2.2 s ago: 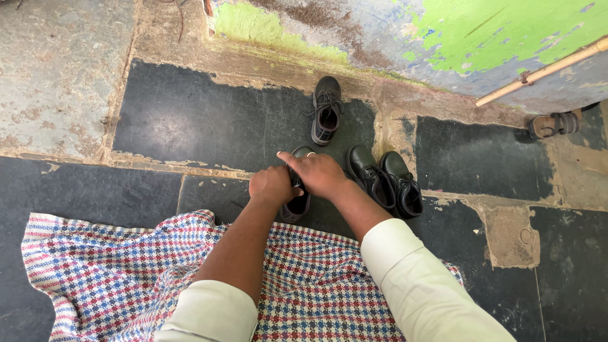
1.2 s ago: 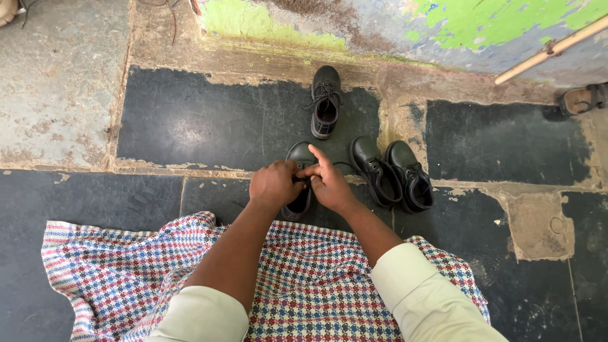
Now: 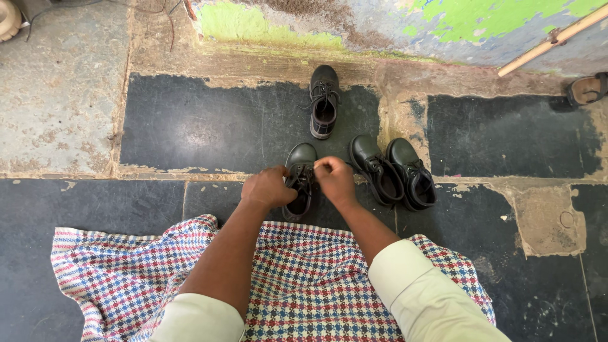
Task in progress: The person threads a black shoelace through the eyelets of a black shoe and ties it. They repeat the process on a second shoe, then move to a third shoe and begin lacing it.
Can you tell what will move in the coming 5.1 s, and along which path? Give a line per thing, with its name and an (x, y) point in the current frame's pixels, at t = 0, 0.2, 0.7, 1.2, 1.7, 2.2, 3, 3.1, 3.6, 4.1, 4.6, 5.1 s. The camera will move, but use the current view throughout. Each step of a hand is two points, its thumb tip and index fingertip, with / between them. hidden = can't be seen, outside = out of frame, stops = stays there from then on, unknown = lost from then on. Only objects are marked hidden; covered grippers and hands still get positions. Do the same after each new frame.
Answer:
left hand: (292, 194)/(286, 173) (291, 193)/(284, 171) (299, 184)/(290, 168) (292, 192)/(291, 173) (293, 190)/(290, 173) (301, 185)/(297, 173) (292, 180)/(294, 169) (292, 180)/(297, 166) (290, 179)/(299, 170) (299, 180)/(299, 178) (297, 176)/(297, 171) (297, 175)/(294, 172)
right hand: (317, 167)/(316, 166) (335, 155)/(333, 157) (353, 149)/(353, 151) (322, 162)/(318, 157) (312, 168)/(309, 162) (313, 167)/(305, 152) (301, 180)/(309, 148) (302, 181)/(308, 148) (311, 173)/(319, 154) (309, 175)/(322, 156) (309, 175)/(320, 155) (307, 177)/(314, 156)

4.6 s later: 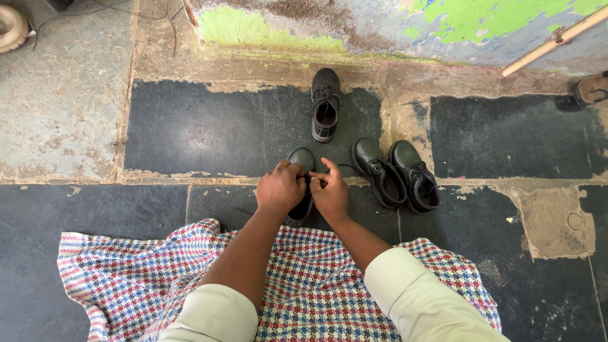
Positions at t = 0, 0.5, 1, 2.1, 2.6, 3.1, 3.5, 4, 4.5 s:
left hand: (301, 179)/(301, 174) (301, 179)/(298, 176) (301, 174)/(299, 171) (292, 176)/(291, 178) (292, 175)/(291, 175) (295, 176)/(295, 170) (287, 164)/(284, 164) (279, 154)/(278, 152) (272, 148)/(271, 148)
right hand: (313, 178)/(323, 158) (311, 181)/(318, 159) (310, 175)/(302, 171) (308, 178)/(310, 179) (303, 178)/(308, 180) (302, 182)/(306, 180) (299, 192)/(321, 169) (313, 196)/(324, 176) (314, 196)/(325, 175)

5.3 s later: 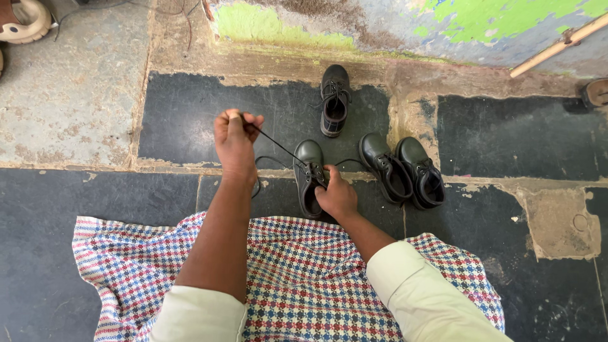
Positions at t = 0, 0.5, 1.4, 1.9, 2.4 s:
black shoelace: (296, 160) (290, 160) (320, 173) (322, 171) (318, 170)
left hand: (235, 114)/(241, 116) (194, 101)/(197, 101) (312, 166)/(316, 165) (324, 161)/(319, 159) (306, 164)/(303, 163)
right hand: (319, 189)/(328, 167) (319, 191)/(327, 168) (333, 178)/(336, 164) (327, 167)/(323, 162) (333, 164)/(334, 154)

